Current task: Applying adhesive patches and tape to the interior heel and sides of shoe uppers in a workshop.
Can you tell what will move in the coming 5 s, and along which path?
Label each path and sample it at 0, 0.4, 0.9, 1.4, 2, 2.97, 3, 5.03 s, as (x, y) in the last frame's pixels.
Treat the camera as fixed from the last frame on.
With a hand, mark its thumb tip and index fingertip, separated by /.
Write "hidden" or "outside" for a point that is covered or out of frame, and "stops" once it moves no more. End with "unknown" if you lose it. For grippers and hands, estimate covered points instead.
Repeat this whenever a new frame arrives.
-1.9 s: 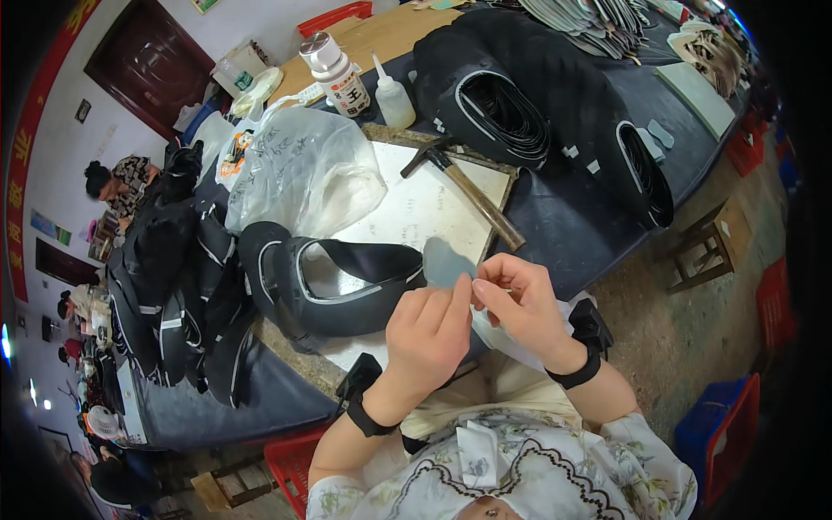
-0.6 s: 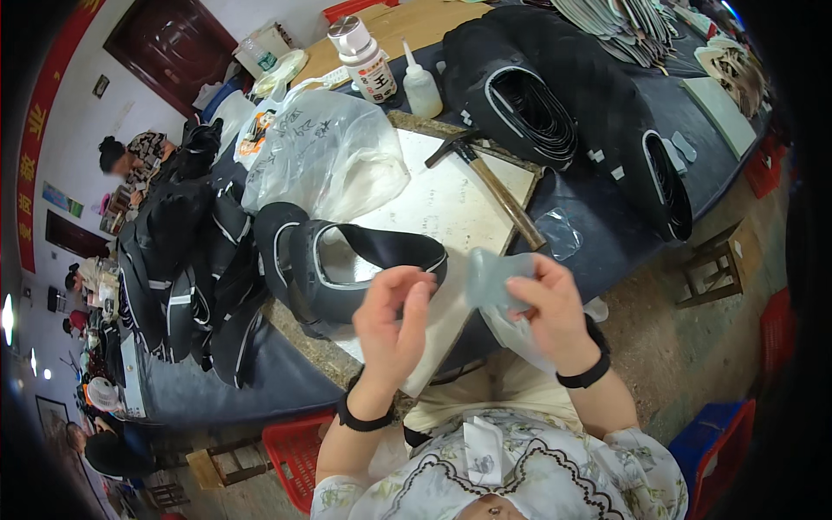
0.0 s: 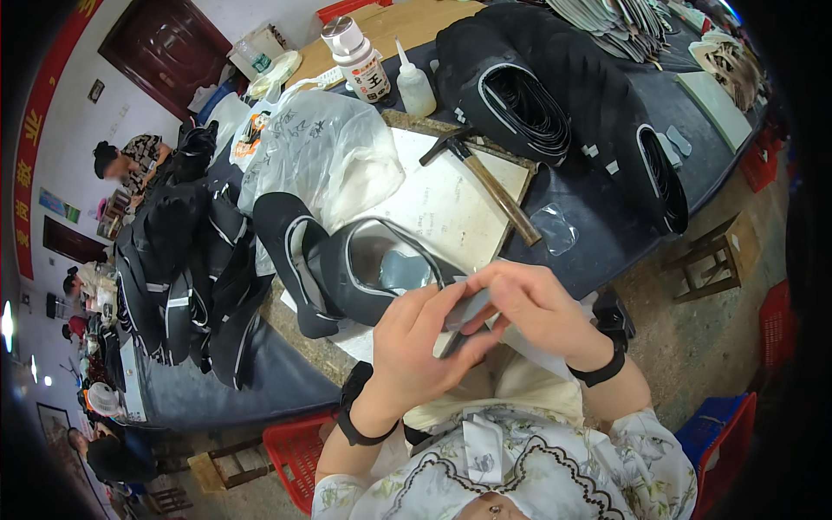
gray adhesive heel patch: (469, 308) (469, 343) (458, 357) (467, 336) (493, 333) (466, 324) (466, 324) (484, 298)
black shoe upper with gray trim: (383, 273) (379, 283) (390, 278) (408, 273) (405, 281) (414, 275) stops
left hand: (463, 317)/(460, 292) (435, 331)/(437, 322) (434, 348)/(435, 337) (447, 331)/(444, 322) (456, 345)/(470, 321) (442, 331)/(444, 328) (440, 331)/(442, 330) (457, 328)/(454, 324)
right hand: (494, 278)/(472, 290) (514, 274)/(503, 265) (492, 324)/(498, 319) (486, 340)/(488, 319) (489, 328)/(493, 330) (493, 327)/(505, 333) (495, 327)/(509, 334) (524, 268)/(534, 247)

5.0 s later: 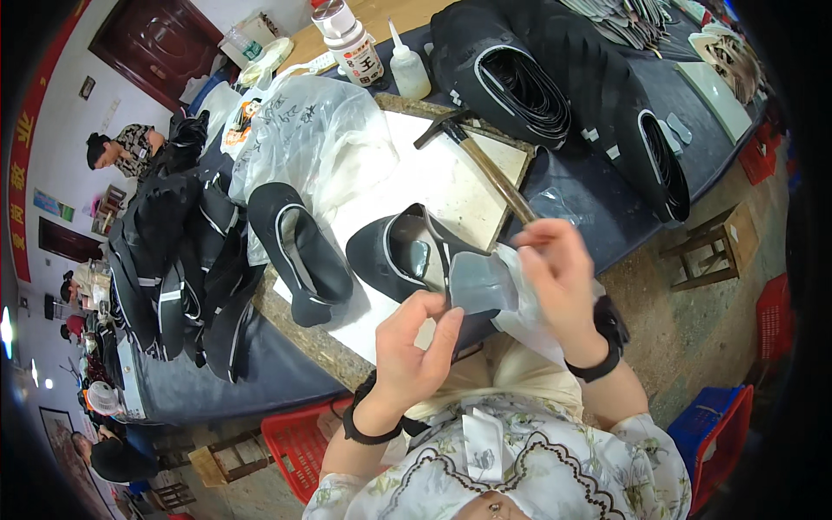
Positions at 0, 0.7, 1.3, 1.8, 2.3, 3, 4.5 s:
gray adhesive heel patch: (482, 283) (468, 269) (470, 278) (465, 276) (474, 290) (487, 330) (443, 318)
clear plastic backing film: hidden hidden hidden (470, 281) (527, 242) (568, 247) (568, 247)
left hand: (455, 315)/(451, 311) (465, 307)/(467, 300) (460, 310)/(457, 307) (463, 307)/(455, 314) (454, 321)/(445, 326) (461, 344)/(457, 341) (430, 309)/(433, 301)
right hand: (524, 253)/(534, 231) (496, 296)/(494, 283) (497, 300)/(491, 298) (488, 304)/(488, 304) (556, 221)/(554, 225) (476, 310)/(482, 305) (472, 322)/(470, 324)

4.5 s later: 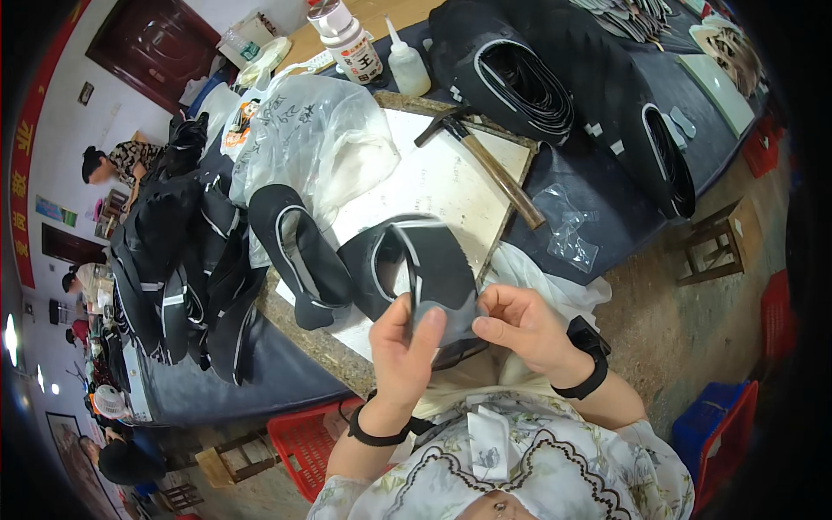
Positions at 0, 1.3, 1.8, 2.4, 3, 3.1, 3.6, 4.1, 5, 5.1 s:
gray adhesive heel patch: (447, 321) (437, 312) (446, 298) (448, 299) (458, 295) (455, 295) (456, 298) (472, 305) (469, 327) (473, 334)
black shoe upper with gray trim: (411, 273) (417, 262) (405, 260) (417, 259) (416, 256) (415, 261) (423, 257) (424, 265) (431, 273) (431, 275)
left hand: (433, 312)/(437, 304) (384, 305)/(412, 281) (408, 314)/(414, 294) (396, 299)/(421, 280) (412, 309)/(421, 297) (412, 308)/(421, 296) (403, 300)/(419, 296) (430, 285)/(453, 284) (441, 326)/(454, 302) (447, 338)/(461, 309)
right hand: (476, 324)/(475, 326) (478, 320)/(483, 314) (491, 303)/(498, 305) (490, 310)/(496, 285) (502, 308)/(508, 312) (497, 314)/(507, 314) (494, 315)/(497, 311) (521, 317)/(506, 272) (494, 306)/(490, 302) (504, 301)/(499, 305)

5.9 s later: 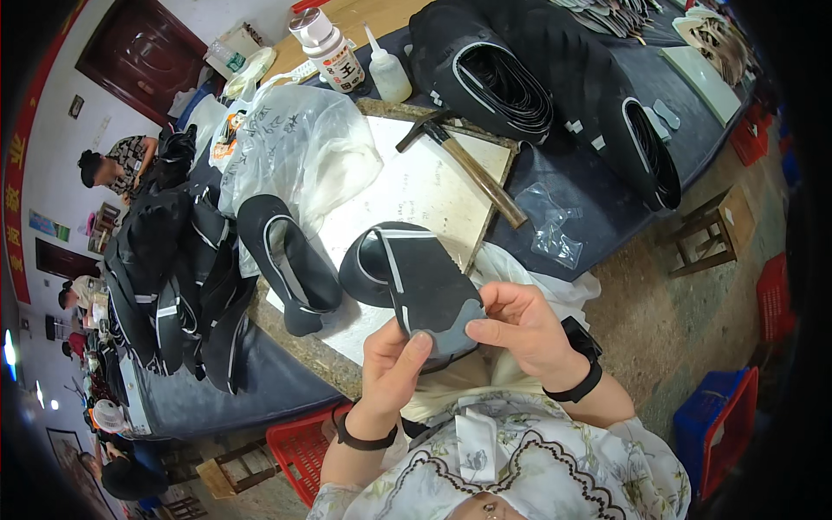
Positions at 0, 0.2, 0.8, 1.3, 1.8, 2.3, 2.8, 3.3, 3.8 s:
gray adhesive heel patch: (454, 334) (453, 344) (403, 272) (423, 266) (422, 272) (428, 299) (439, 313) (253, 348) hidden
black shoe upper with gray trim: (410, 279) (409, 283) (407, 249) (394, 253) (399, 254) (394, 269) (386, 276) (290, 301) (293, 296)
left hand: (423, 337)/(440, 307) (425, 328)/(439, 306) (432, 290)/(368, 235) (386, 266)/(400, 284) (377, 272)/(404, 272) (420, 299)/(426, 303) (430, 317)/(415, 331) (333, 391)/(327, 386) (376, 368)/(353, 363)
right hand: (473, 326)/(461, 305) (458, 329)/(453, 335) (430, 256)/(429, 295) (435, 307)/(422, 287) (439, 296)/(420, 280) (436, 327)/(424, 299) (464, 305)/(434, 289) (330, 231)/(315, 220) (322, 279)/(300, 209)

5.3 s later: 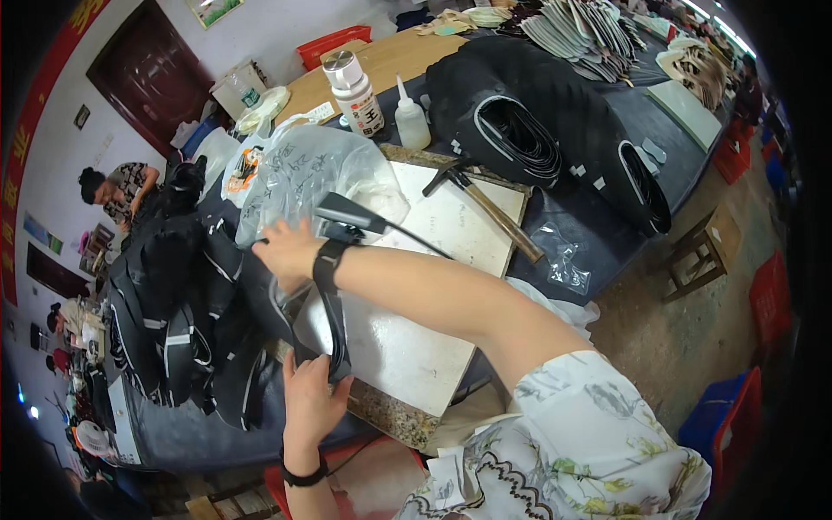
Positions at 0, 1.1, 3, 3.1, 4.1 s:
black shoe upper with gray trim: (294, 307) (312, 304) stops
small stack of gray adhesive patches: hidden (423, 299) (488, 317) (487, 317) (571, 260)
black shoe upper with gray trim: hidden (508, 109) (442, 200) stops
left hand: (346, 386)/(331, 368) (426, 297)/(423, 276) (458, 313)/(469, 320) (457, 314)/(468, 320) (458, 320)/(460, 323)
right hand: (287, 284)/(267, 254) (534, 153)/(524, 147) (509, 318)/(493, 303) (509, 318)/(493, 305) (561, 255)/(565, 240)

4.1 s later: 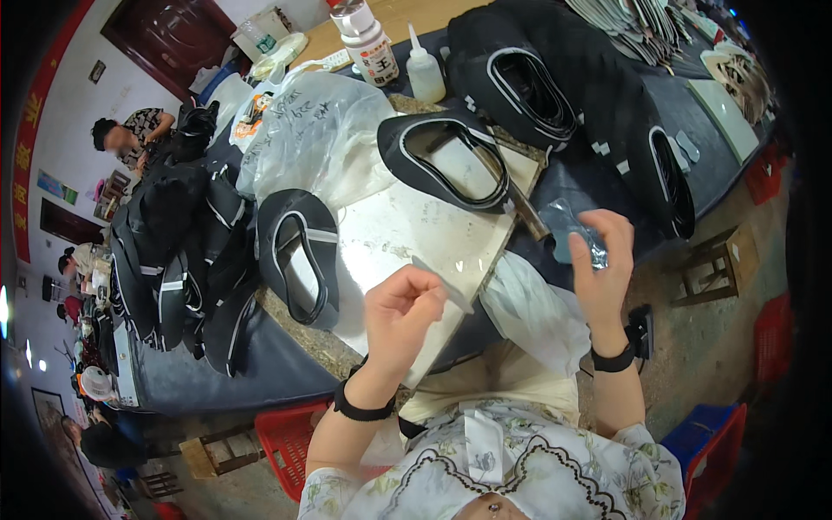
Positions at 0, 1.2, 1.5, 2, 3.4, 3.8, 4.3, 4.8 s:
gray adhesive heel patch: (442, 286) (482, 279) (521, 275) (557, 222) (532, 297) (576, 287) (510, 274) (585, 251)
black shoe upper with gray trim: (443, 159) (443, 159) (443, 159) (443, 159) (460, 168) (472, 154) (476, 137) (378, 104)
left hand: (439, 294)/(441, 297) (461, 283)/(461, 293) (427, 287)/(422, 298) (454, 270)/(446, 244) (476, 240)/(477, 220) (471, 180)/(466, 173) (445, 133)/(444, 121) (349, 90)/(355, 59)
right hand: (570, 240)/(577, 224) (514, 267)/(511, 277) (564, 239)/(556, 254) (596, 242)/(583, 238) (547, 283)/(540, 287) (577, 267)/(584, 272) (515, 258)/(518, 262) (602, 199)/(593, 227)

